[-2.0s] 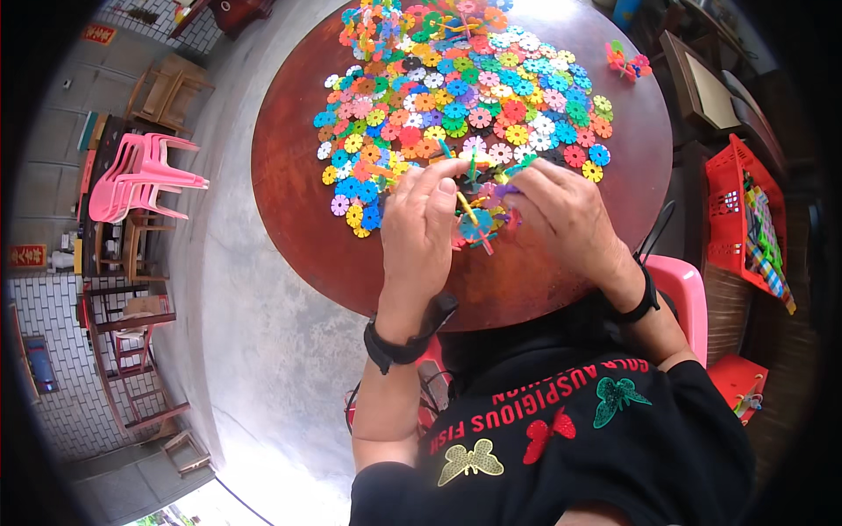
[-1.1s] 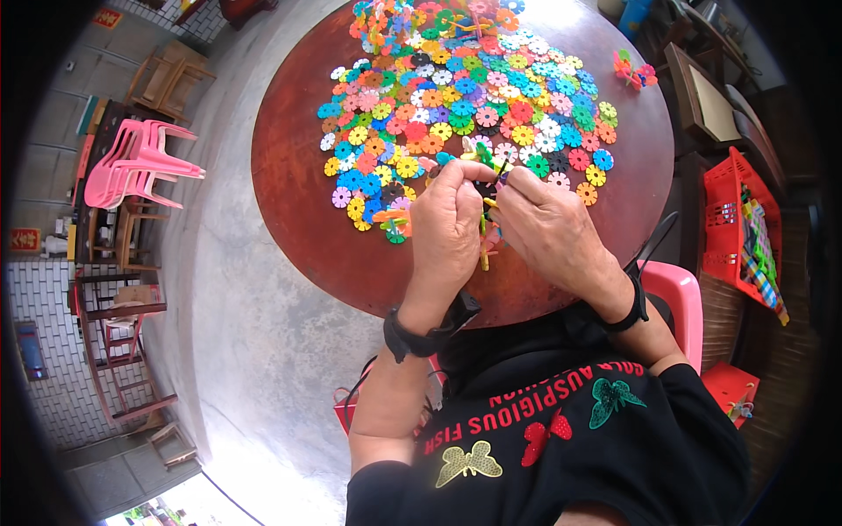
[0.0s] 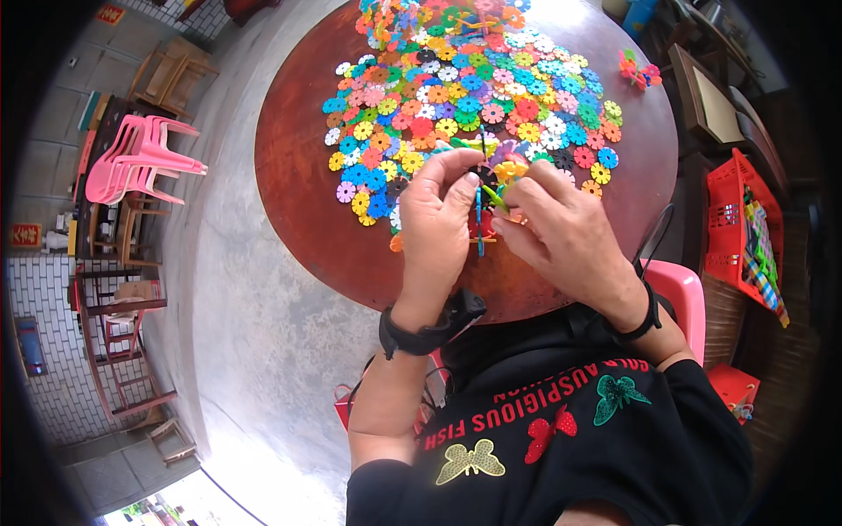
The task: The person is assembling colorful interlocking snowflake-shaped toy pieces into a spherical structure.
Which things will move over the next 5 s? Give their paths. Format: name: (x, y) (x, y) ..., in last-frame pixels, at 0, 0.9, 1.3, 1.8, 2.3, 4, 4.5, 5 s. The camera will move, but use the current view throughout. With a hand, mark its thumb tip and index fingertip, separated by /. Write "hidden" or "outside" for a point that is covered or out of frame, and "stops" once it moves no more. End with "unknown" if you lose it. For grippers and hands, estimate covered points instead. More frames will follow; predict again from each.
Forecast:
multicolored snowflake-piece structure: (484, 200) (487, 195) (492, 201) (488, 215) (501, 180) (478, 173) (486, 173) (500, 180)
black snowflake piece: (483, 178) (468, 172) (420, 163) (361, 155) hidden (399, 183) stops
teal snowflake piece: hidden hidden hidden hidden hidden hidden (558, 137) (532, 214)
left hand: (475, 168)/(482, 152) (458, 156)/(466, 149) (490, 173)/(485, 175) (343, 143)/(346, 136) (373, 160)/(367, 145) (499, 217)/(503, 195) (502, 206)/(507, 158) (524, 230)/(520, 216)
right hand: (503, 217)/(519, 197) (510, 191)/(519, 163) (486, 232)/(511, 208) (518, 208)/(537, 207) (514, 125)/(530, 121) (564, 160)/(566, 157) (555, 145)/(566, 130) (532, 217)/(545, 211)

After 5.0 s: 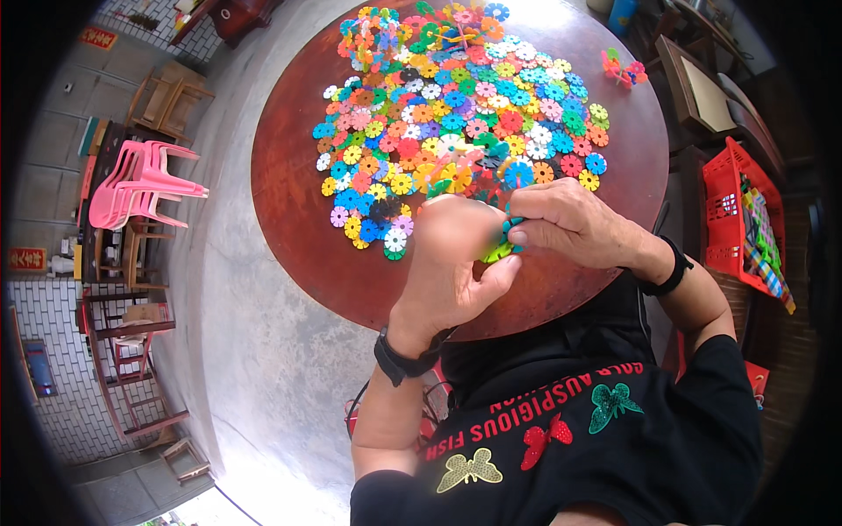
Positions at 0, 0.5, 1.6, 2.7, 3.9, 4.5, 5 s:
orange snowflake piece: hidden hidden hidden hidden (532, 168) (492, 217) hidden
left hand: (507, 247)/(501, 234) (507, 242)/(488, 229) (525, 258)/(498, 229) (471, 221)/(484, 174) (494, 231)/(483, 222) (504, 230)/(493, 162) (503, 226)/(491, 189)
right hand: (512, 235)/(527, 227) (542, 162)/(549, 151) (517, 250)/(522, 236) (533, 152)/(542, 144) (534, 172)/(549, 174) (510, 227)/(504, 213) (510, 225)/(517, 205)

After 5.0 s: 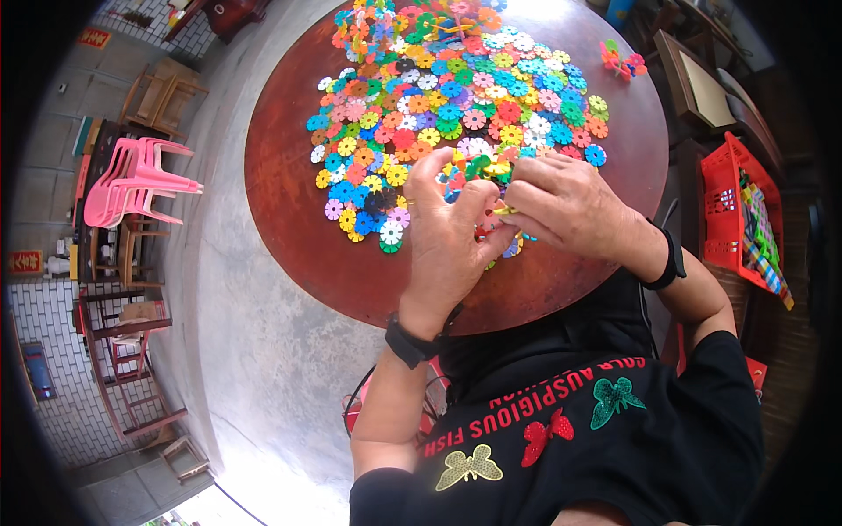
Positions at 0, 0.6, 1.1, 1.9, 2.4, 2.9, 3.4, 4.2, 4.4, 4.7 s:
multicolored snowflake-piece structure: (489, 205) (498, 217) (487, 207) (493, 219) (494, 215) (472, 213) (479, 213) (503, 228) (503, 232) (493, 227)
pink snowflake piece: hidden (493, 232) (471, 209) hidden hidden hidden hidden hidden hidden hidden
pink snowflake piece: hidden hidden hidden (513, 206) (530, 216) hidden hidden hidden hidden hidden
teal snowflake piece: hidden hidden hidden hidden hidden hidden (513, 167) (501, 218) (498, 223) (518, 199)
left hand: (503, 218)/(492, 180) (499, 219)/(488, 192) (502, 222)/(476, 185) (488, 225)/(480, 190) (477, 211)/(478, 202) (422, 218)/(427, 206) (432, 218)/(429, 200) (505, 225)/(498, 196) (499, 229)/(498, 204) (482, 223)/(475, 200)
right hand: (511, 216)/(519, 196) (526, 227)/(531, 214) (542, 142)/(538, 131) (517, 203)/(526, 216) (516, 198)/(528, 214) (538, 141)/(538, 135) (517, 183)/(521, 171) (516, 215)/(516, 204) (519, 222)/(519, 211) (523, 200)/(529, 193)

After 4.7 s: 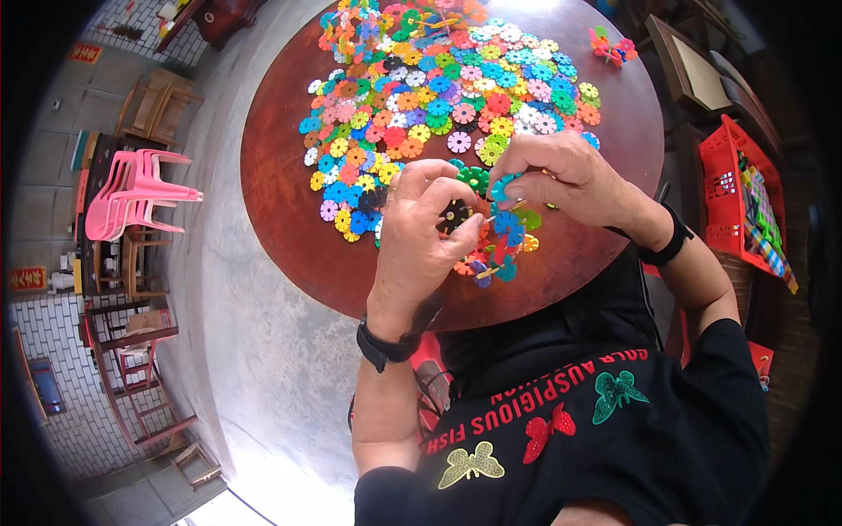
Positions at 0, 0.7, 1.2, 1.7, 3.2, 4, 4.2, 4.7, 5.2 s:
multicolored snowflake-piece structure: (484, 221) (480, 211) (485, 217) (500, 219) (483, 216) (487, 227) (487, 227) (499, 232) (520, 262)
left hand: (474, 217)/(465, 194) (465, 210)/(447, 152) (480, 210)/(459, 152) (485, 214)/(471, 197) (475, 201)/(460, 197) (504, 229)/(484, 219) (506, 234)/(486, 216) (518, 236)/(496, 218) (534, 247)/(502, 233)
right hand: (512, 192)/(518, 184) (518, 147)/(511, 126) (504, 207)/(489, 199) (500, 201)/(509, 182) (523, 136)/(514, 111) (503, 230)/(508, 220) (503, 235)/(513, 225) (519, 242)/(523, 227) (527, 237)/(535, 221)

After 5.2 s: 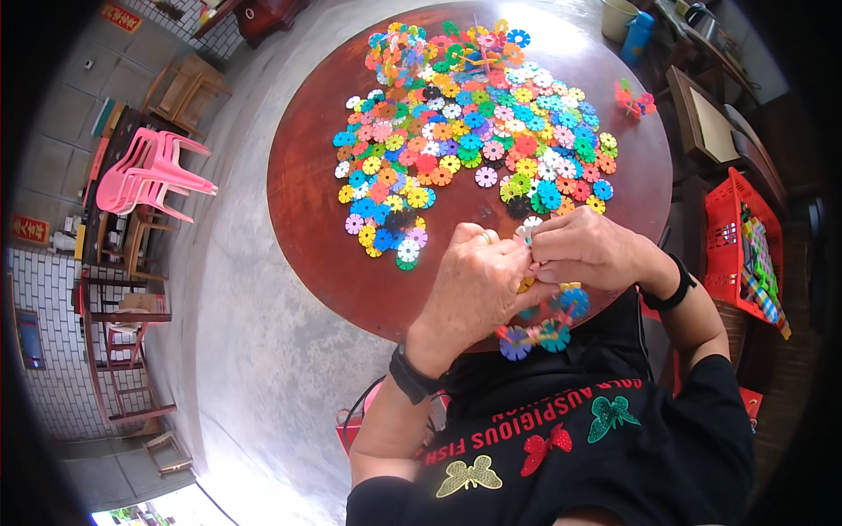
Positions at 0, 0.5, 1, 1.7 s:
multicolored snowflake-piece structure: (533, 292) (521, 278) (519, 276) (518, 241)
left hand: (546, 280)/(518, 265) (516, 255)/(515, 230) (517, 253)/(512, 183) (512, 253)/(518, 185)
right hand: (543, 270)/(550, 256) (536, 193)/(545, 190) (529, 262)/(513, 246) (524, 238)/(523, 235)

